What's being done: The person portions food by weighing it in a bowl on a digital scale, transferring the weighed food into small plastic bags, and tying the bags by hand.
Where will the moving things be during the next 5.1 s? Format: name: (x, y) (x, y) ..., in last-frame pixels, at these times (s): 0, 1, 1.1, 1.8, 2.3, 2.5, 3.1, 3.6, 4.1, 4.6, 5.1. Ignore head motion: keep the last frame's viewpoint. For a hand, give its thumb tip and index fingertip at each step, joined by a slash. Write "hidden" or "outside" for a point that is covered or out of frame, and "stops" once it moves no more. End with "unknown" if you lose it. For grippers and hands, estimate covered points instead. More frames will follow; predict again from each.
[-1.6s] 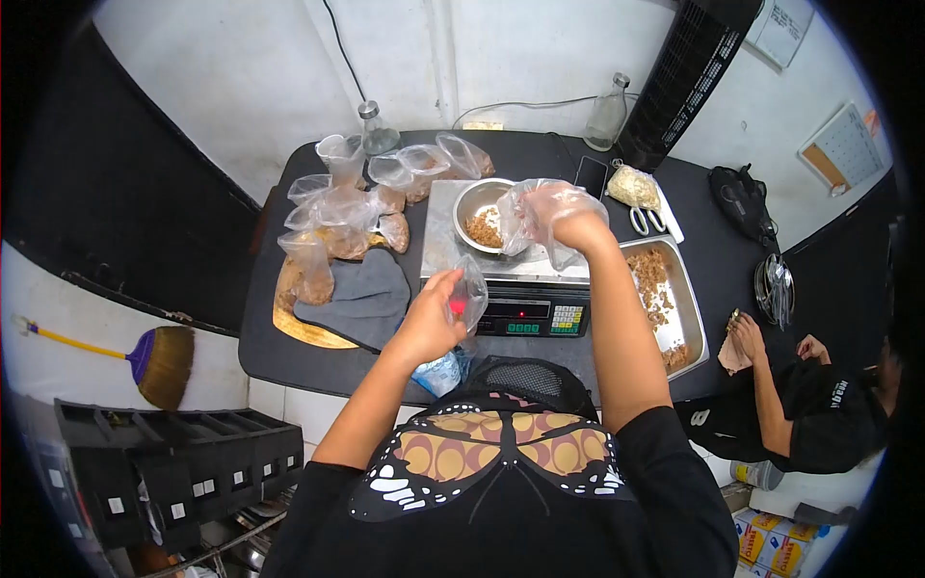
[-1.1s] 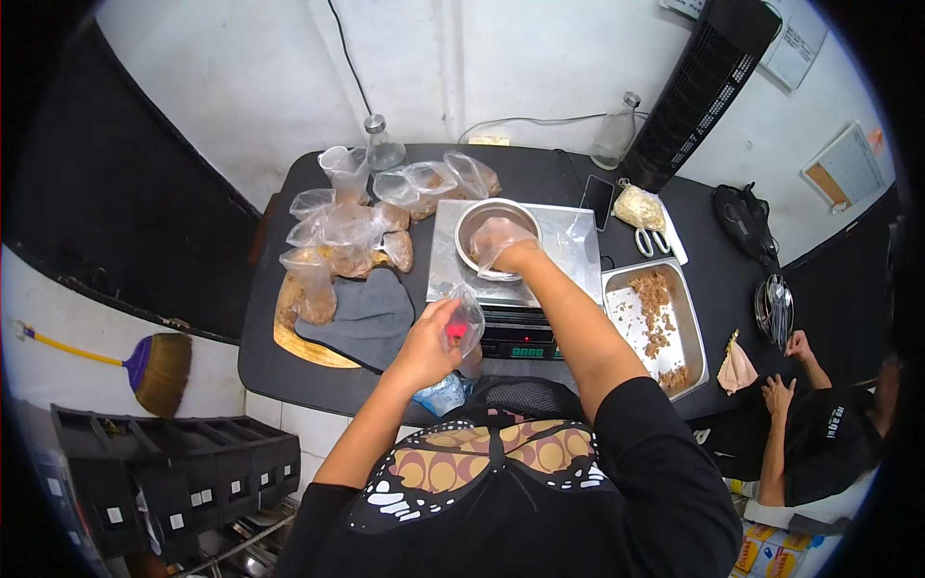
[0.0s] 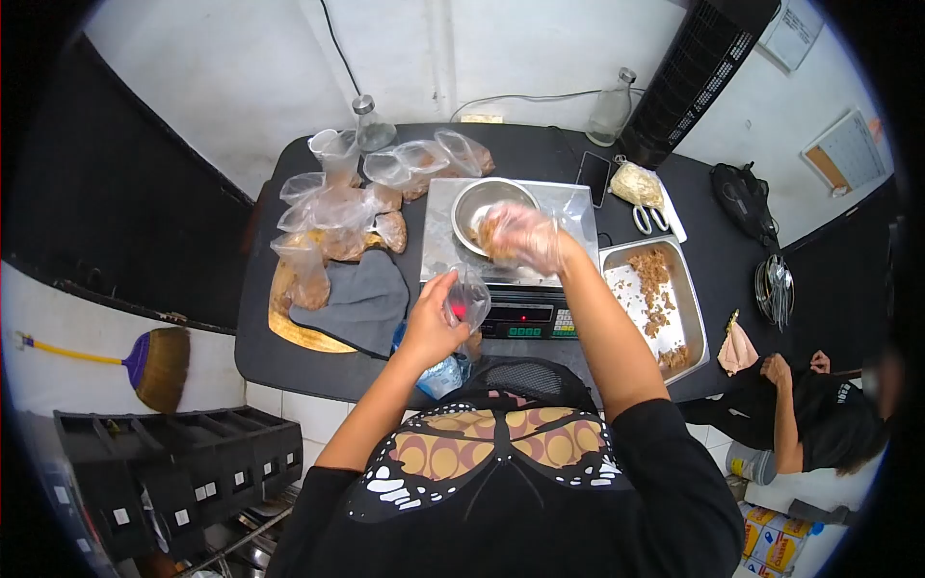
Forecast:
small clear plastic portion bag: (467, 306) (459, 309) (458, 310) (455, 316) (456, 311) (456, 311) (453, 316) (454, 319) (449, 317) (455, 320) (440, 326)
clear plastic bag: (522, 236) (491, 227) (488, 227) (487, 229) (488, 227) (491, 228) (496, 217) (475, 316) (478, 314) (513, 222) (514, 225)
left hand: (465, 325)/(453, 274) (459, 328)/(444, 278) (458, 328)/(443, 277) (454, 332)/(449, 283) (447, 324)/(448, 278) (451, 330)/(449, 281) (456, 333)/(446, 284) (467, 332)/(451, 282) (458, 338)/(442, 286) (455, 344)/(436, 288) (442, 353)/(426, 296)
right hand: (495, 243)/(486, 223) (484, 230)/(485, 227) (475, 236)/(475, 233) (476, 245)/(477, 236) (480, 242)/(481, 239) (479, 242)/(480, 238) (482, 229)/(485, 223) (472, 338)/(462, 327) (471, 326)/(472, 320) (507, 225)/(508, 221) (507, 219)/(501, 204)

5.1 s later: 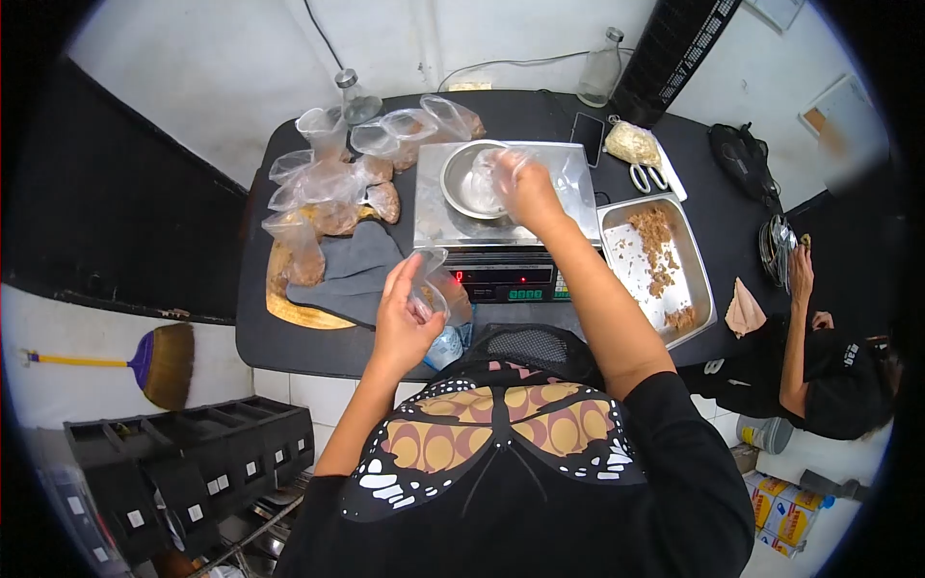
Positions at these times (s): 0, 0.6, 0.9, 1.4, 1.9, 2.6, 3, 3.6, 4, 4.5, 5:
small clear plastic portion bag: (435, 290) (404, 269) (333, 256) (322, 240) stops
clear plastic bag: (504, 181) (565, 178) (614, 188) (638, 223) (608, 266) (699, 316) (700, 308) (704, 289) (711, 311) (724, 316) (714, 323)
left hand: (438, 316)/(418, 258) (381, 286)/(355, 229) (333, 252)/(304, 210) (300, 245)/(268, 229) (581, 324)/(582, 313) (665, 362)/(665, 360) (675, 338)/(679, 317) (689, 308)/(690, 300) (688, 354)/(692, 352) (627, 301)/(610, 304) (626, 294)/(627, 281)
right hand: (496, 175)/(489, 160) (552, 165)/(544, 154) (624, 181)/(615, 168) (651, 207)/(645, 179) (613, 257)/(631, 235) (685, 307)/(709, 300) (703, 304)/(723, 295) (698, 281)/(715, 270) (715, 276)/(719, 272) (725, 273)/(717, 265) (707, 285)/(703, 288)

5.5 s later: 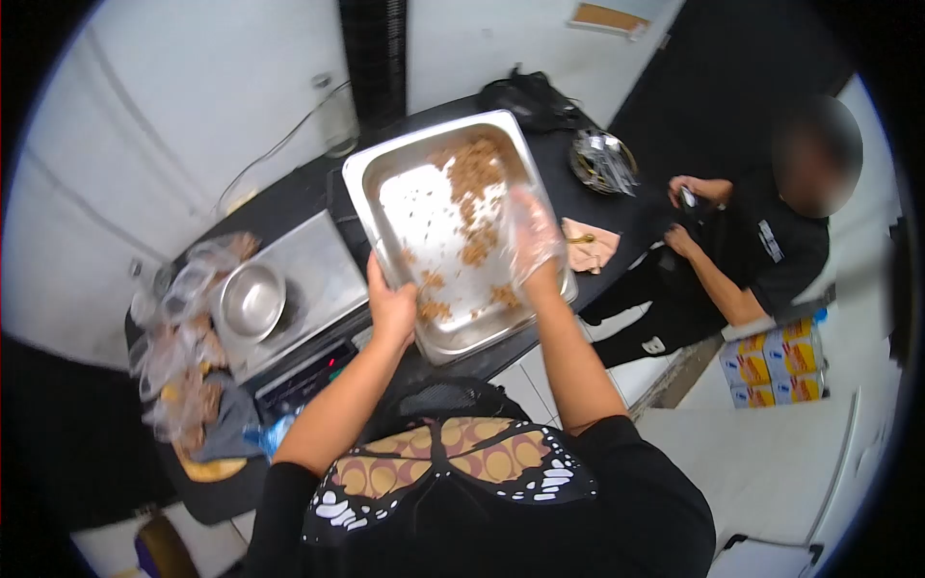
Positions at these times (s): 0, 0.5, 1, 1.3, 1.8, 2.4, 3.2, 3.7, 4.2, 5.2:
rectangular steel tray: (458, 234) (319, 296) (237, 314) (198, 309) (159, 290) (132, 260) (124, 265) (131, 275) (109, 311) (82, 372)
clear plastic bag: (530, 234) (335, 200) (238, 328) (230, 291) (214, 273) (212, 275) (236, 291) (208, 306) (230, 293) (217, 261)
heap of brown shredded meat: (476, 185) (342, 219) (269, 341) (272, 329) (230, 318) (230, 310) (230, 302) (252, 315) stops
left hand: (411, 287)/(382, 246) (289, 357)/(248, 306) (219, 366)/(176, 324) (187, 360)/(146, 320) (150, 337)/(112, 300) (119, 300)/(89, 259) (134, 318)/(115, 265) (144, 316)/(135, 262) (138, 334)/(119, 291) (128, 377)/(107, 342)
right hand: (508, 215)/(510, 192) (312, 183)/(304, 171) (223, 345)/(222, 343) (209, 311)/(209, 309) (192, 295)/(192, 293) (202, 291)/(198, 287) (228, 308)/(220, 300) (172, 319)/(169, 305) (216, 301)/(222, 298) (192, 273)/(193, 263)

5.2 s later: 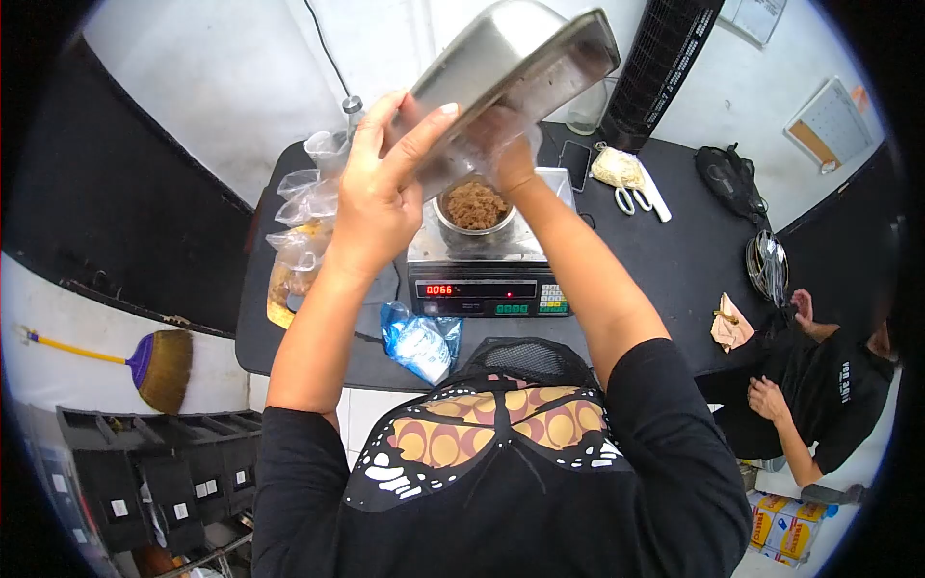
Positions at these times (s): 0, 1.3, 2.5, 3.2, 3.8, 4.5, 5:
small steel bowl: (474, 208) (474, 208) (474, 208) (482, 211) (492, 198) (503, 195) (483, 211)
rectangular steel tray: (506, 94) (660, 268) (643, 301) stops
clear plastic bag: (500, 143) (722, 345) (592, 228) (485, 200) (496, 211) (514, 213) (510, 204)
heap of brown shredded meat: (474, 205) (474, 205) (474, 205) (472, 222) hidden hidden (501, 200)
left hand: (395, 165)/(450, 109) (619, 269)/(622, 229) (439, 242)/(438, 232) (457, 221)/(458, 217) (475, 219)/(465, 221) (497, 219)/(490, 217) (462, 208)/(457, 212)
right hand: (468, 137)/(472, 130) (738, 327)/(733, 316) (580, 206)/(577, 202) (463, 197)/(466, 194) (474, 202)/(478, 189) (504, 177)/(486, 184) (514, 172)/(499, 174)

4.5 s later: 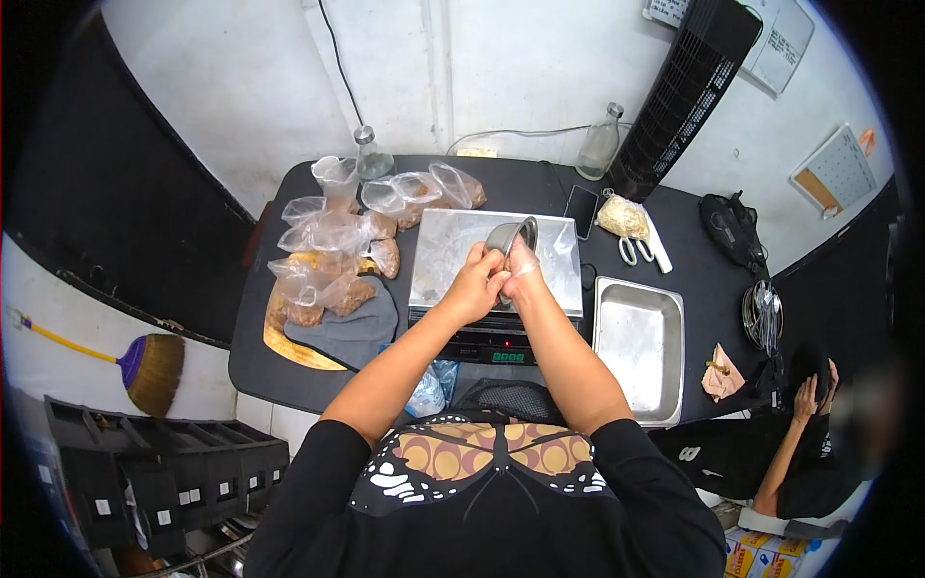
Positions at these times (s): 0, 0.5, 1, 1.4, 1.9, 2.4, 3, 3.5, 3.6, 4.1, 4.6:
small steel bowl: (510, 246) (489, 259) (588, 318) (633, 376) (640, 381) stops
clear plastic bag: (520, 266) (517, 257) (636, 294) (685, 362) (670, 346) (649, 344) (661, 361) (659, 360) (660, 359) (647, 355) (632, 367)
heap of brown shredded meat: hidden (507, 251) (627, 286) (677, 353) (664, 335) (642, 331) (655, 352) (648, 356) (650, 355) (639, 354) (625, 368)
left hand: (504, 274)/(497, 272) (469, 260)/(464, 262) (571, 308)/(567, 308) (626, 365)/(620, 363) (643, 345)/(641, 331) (624, 332)/(621, 329) (652, 340)/(639, 371) (652, 352)/(653, 366) (655, 350)/(657, 361) (654, 335)/(657, 340) (627, 354)/(629, 355)
right hand: (513, 228)/(495, 234) (524, 225)/(509, 226) (654, 269)/(644, 263) (702, 343)/(699, 339) (690, 332)/(686, 325) (674, 331)/(668, 321) (685, 348)/(682, 336) (680, 342)/(673, 332) (682, 338)/(675, 330) (668, 332)/(660, 324) (649, 340)/(639, 336)

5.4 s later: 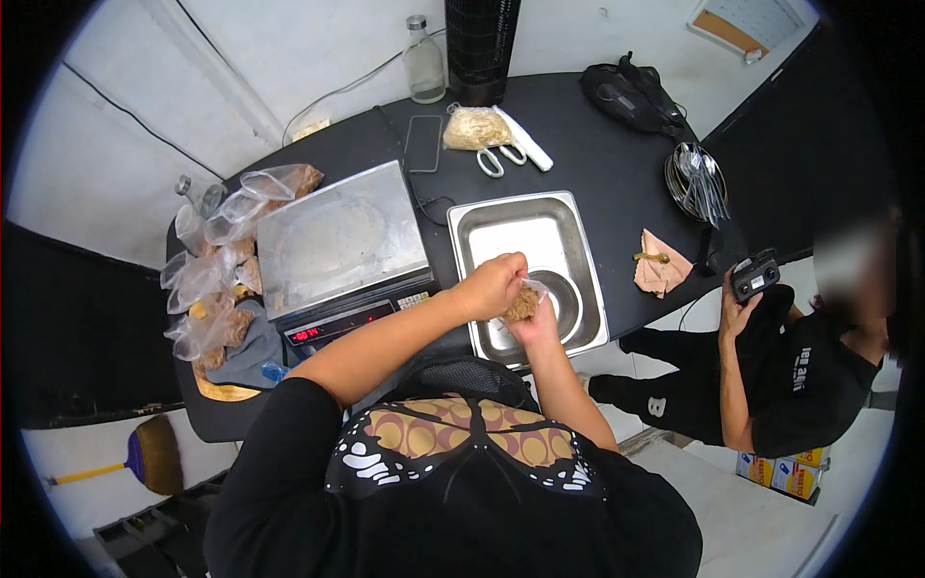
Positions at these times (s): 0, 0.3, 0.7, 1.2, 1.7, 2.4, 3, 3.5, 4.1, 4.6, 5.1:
clear plastic bag: (523, 301) (524, 306) (541, 305) (512, 298) (435, 301) (288, 382) (280, 378) (294, 379) (274, 357) (286, 359) (295, 389)
heap of brown shredded meat: (522, 303) (523, 309) (516, 306) (505, 300) (425, 320) hidden hidden hidden (278, 370) (291, 381) (304, 407)
left hand: (518, 277)/(519, 273) (506, 293)/(522, 294) (517, 319)/(545, 289) (482, 294)/(505, 269) (390, 281)/(424, 256) (270, 366)/(272, 335) (267, 371)/(266, 339) (270, 373)/(273, 340) (248, 354)/(250, 319) (257, 349)/(256, 325) (260, 374)/(254, 350)
right hand: (531, 279)/(514, 273) (551, 280)/(518, 274) (532, 286)/(514, 277) (553, 287)/(553, 269) (507, 306)/(503, 286) (492, 310)/(492, 311) (405, 310)/(397, 302) (311, 366)/(298, 357) (316, 362)/(296, 353) (318, 366)/(326, 358) (292, 369)/(286, 358)

